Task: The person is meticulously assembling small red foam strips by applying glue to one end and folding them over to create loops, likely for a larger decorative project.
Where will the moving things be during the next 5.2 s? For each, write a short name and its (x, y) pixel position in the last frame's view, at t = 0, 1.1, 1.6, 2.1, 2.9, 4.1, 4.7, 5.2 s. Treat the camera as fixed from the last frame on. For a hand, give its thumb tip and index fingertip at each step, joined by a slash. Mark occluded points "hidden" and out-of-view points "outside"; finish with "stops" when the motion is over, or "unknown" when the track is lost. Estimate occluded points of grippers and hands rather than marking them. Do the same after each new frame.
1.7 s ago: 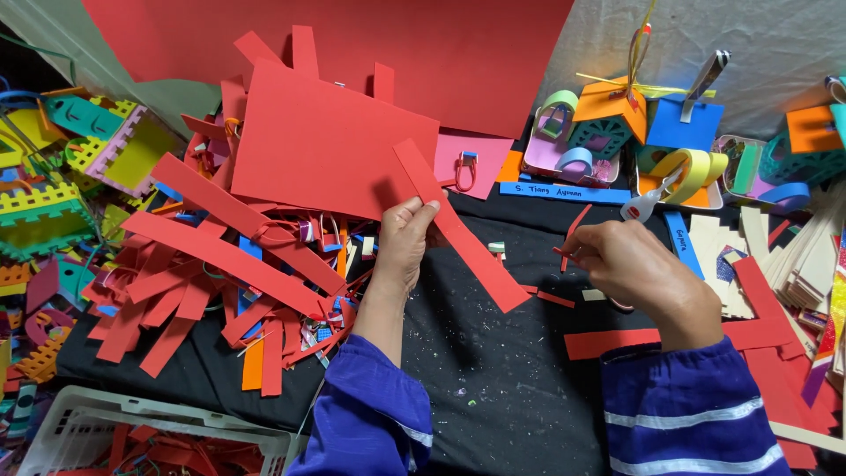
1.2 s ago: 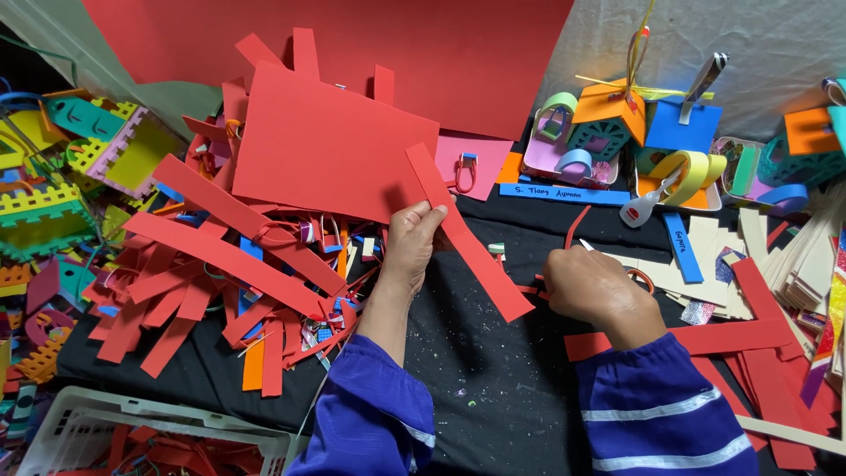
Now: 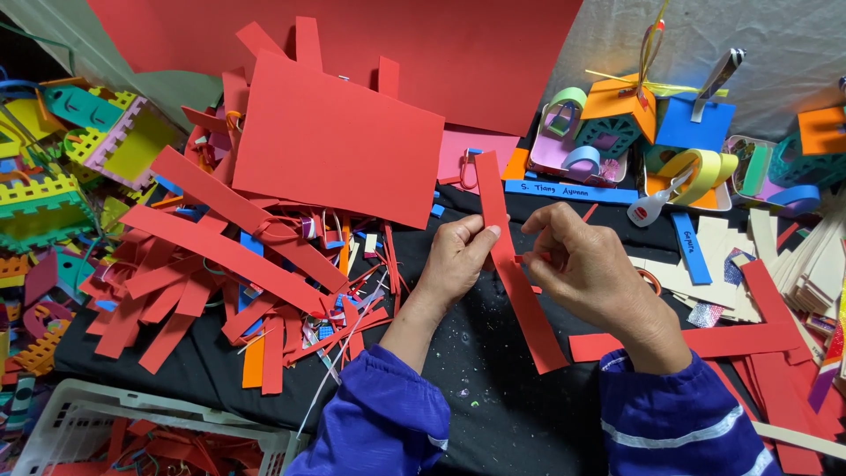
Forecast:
long red foam strip: (512, 264) (508, 262) (506, 261) (507, 261) (506, 260) (504, 261) (459, 243) (466, 249)
tiny red foam piece: (520, 259) (516, 262) (516, 261) (515, 261) (515, 261) (517, 252) (469, 227) (479, 233)
small red foam loop with blue and white block: hidden hidden hidden hidden hidden hidden (507, 265) (532, 233)
left hand: (507, 227)/(509, 249) (505, 224)/(512, 239) (505, 224)/(515, 233) (504, 226)/(515, 232) (504, 228)/(516, 229) (498, 226)/(507, 237) (449, 209)/(436, 233) (461, 214)/(446, 239)
right hand: (534, 259)/(525, 228) (525, 263)/(522, 230) (529, 260)/(521, 227) (528, 262)/(520, 229) (527, 262)/(519, 231) (529, 261)/(531, 224) (516, 260)/(497, 241) (538, 228)/(534, 215)

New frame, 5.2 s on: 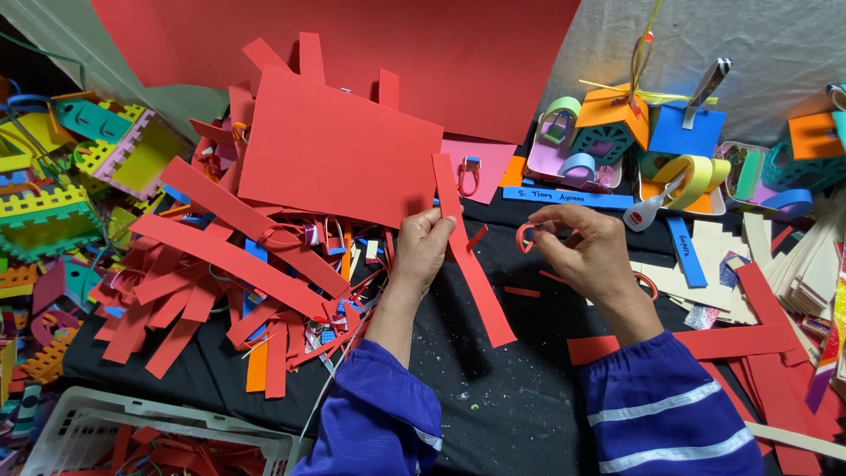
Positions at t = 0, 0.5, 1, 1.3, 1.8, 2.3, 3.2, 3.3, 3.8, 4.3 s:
long red foam strip: (464, 254) (482, 262) stops
tiny red foam piece: (476, 238) (495, 252) (499, 251) (497, 252) (492, 255) stops
small red foam loop with blue and white block: (527, 238) (507, 248) (496, 262) stops
left hand: (459, 220)/(444, 244) (479, 232)/(474, 254) (477, 231)/(477, 249) (477, 230)/(479, 246) (475, 230)/(480, 244) (474, 233)/(484, 240) (477, 233)/(489, 234) stops
right hand: (534, 233)/(529, 220) (523, 244)/(521, 235) (521, 253)/(515, 239) (515, 251)/(498, 241) (509, 251)/(489, 251) (504, 255)/(487, 253) (501, 260)/(491, 257) stops

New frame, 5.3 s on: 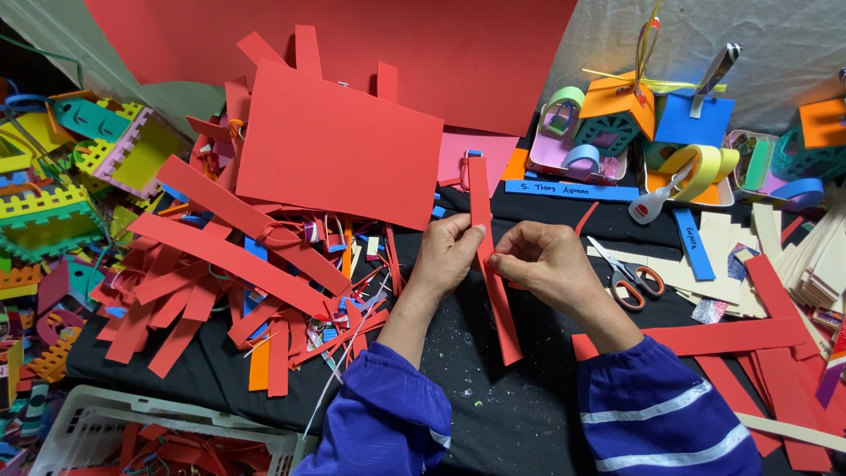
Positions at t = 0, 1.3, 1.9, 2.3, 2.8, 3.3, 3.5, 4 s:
long red foam strip: (488, 260) (489, 260) (491, 260) (491, 259) (489, 256) (492, 256) (493, 243) (469, 220)
small red foam loop with blue and white block: hidden hidden hidden (507, 264) (507, 262) (508, 260) (515, 246) hidden
left hand: (480, 230)/(492, 229) (485, 232)/(492, 223) (486, 230)/(491, 219) (485, 229)/(491, 216) (484, 229)/(488, 217) (487, 226)/(492, 216) (493, 223)/(500, 212) (472, 217)/(483, 211)
right hand: (492, 264)/(494, 259) (488, 260)/(497, 258) (491, 259)/(496, 257) (513, 235)/(515, 236) (493, 258)/(497, 251) (513, 247)/(515, 230) (540, 229)/(535, 208) (546, 212)/(549, 179)

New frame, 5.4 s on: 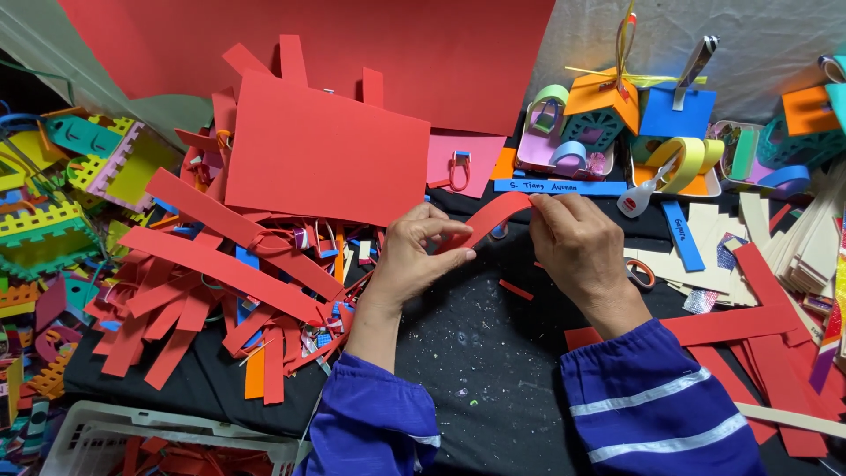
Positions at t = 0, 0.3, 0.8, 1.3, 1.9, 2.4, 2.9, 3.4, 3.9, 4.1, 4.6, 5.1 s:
long red foam strip: (492, 212) (502, 211) (497, 215) (496, 215) (494, 216) (497, 215) (502, 219) (501, 221) (503, 221) (510, 221) (505, 229) (503, 223)
left hand: (472, 258)/(471, 233) (476, 247)/(476, 223) (485, 247)/(480, 222) (484, 247)/(481, 219) (482, 247)/(484, 199) (486, 248)/(488, 202) (476, 244)/(477, 203) (478, 249)/(478, 206) (475, 252)/(482, 200) (488, 256)/(486, 199) (500, 268)/(495, 216) (492, 255)/(492, 209)
right hand: (535, 206)/(534, 203) (521, 215)/(520, 207) (517, 221)/(514, 210) (513, 226)/(511, 213) (496, 237)/(509, 196) (486, 231)/(509, 194) (495, 227)/(515, 197) (494, 233)/(509, 197) (496, 234)/(508, 198) (508, 231)/(516, 197) (508, 228)/(510, 198) (516, 236)/(516, 187)

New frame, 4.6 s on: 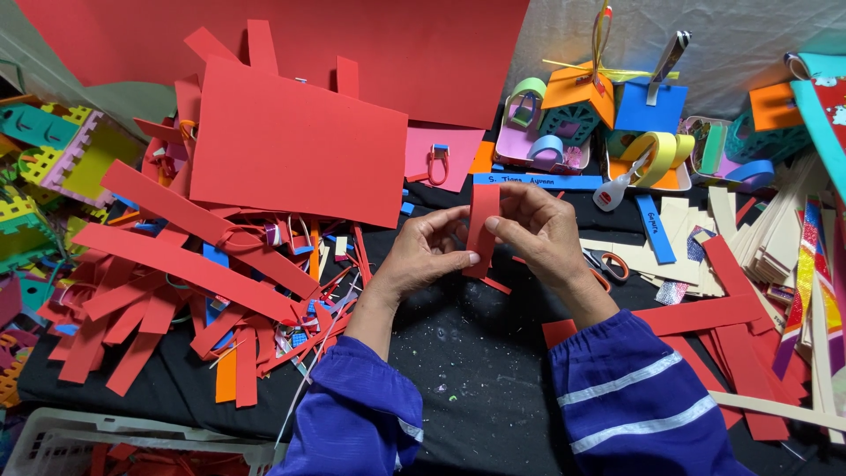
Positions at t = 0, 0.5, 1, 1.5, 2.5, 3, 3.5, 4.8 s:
long red foam strip: (484, 222) (481, 216) (481, 216) (481, 216) (402, 182) (348, 92) (150, 139) (164, 115)
small red foam loop with blue and white block: hidden (468, 229) (466, 229) (467, 228) (406, 185) (274, 170) (144, 155) (155, 179)
left hand: (478, 261)/(473, 208) (471, 248)/(470, 202) (466, 246)/(469, 201) (467, 242)/(466, 198) (392, 190)/(400, 188) (356, 136)/(335, 106) (161, 167)/(133, 177) (403, 156)/(365, 98)
right hand: (486, 221)/(488, 190) (495, 229)/(494, 179) (499, 234)/(494, 178) (498, 231)/(496, 174) (473, 236)/(474, 222) (473, 235)/(477, 224) (472, 238)/(478, 226) (477, 231)/(480, 224)

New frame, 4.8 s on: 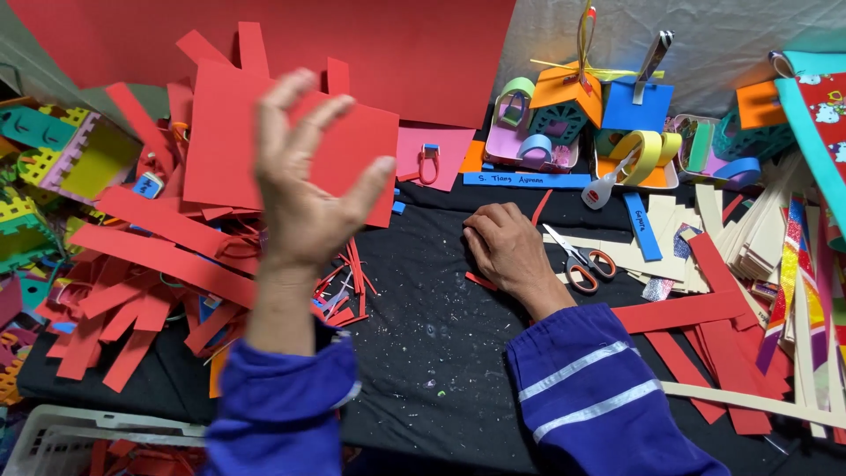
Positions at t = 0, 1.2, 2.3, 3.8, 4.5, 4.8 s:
long red foam strip: (642, 316) (633, 319) (455, 221) (447, 231) (445, 234) (455, 224)
left hand: (386, 160)/(347, 104) (393, 198)/(375, 177) (455, 224)/(450, 200) (445, 215)/(443, 197) (443, 210)/(446, 198) (437, 199)/(448, 198)
right hand: (466, 231)/(469, 225) (620, 315)/(608, 311) (459, 214)/(458, 197) (444, 226)/(450, 202) (466, 217)/(454, 200) (464, 205)/(461, 194)

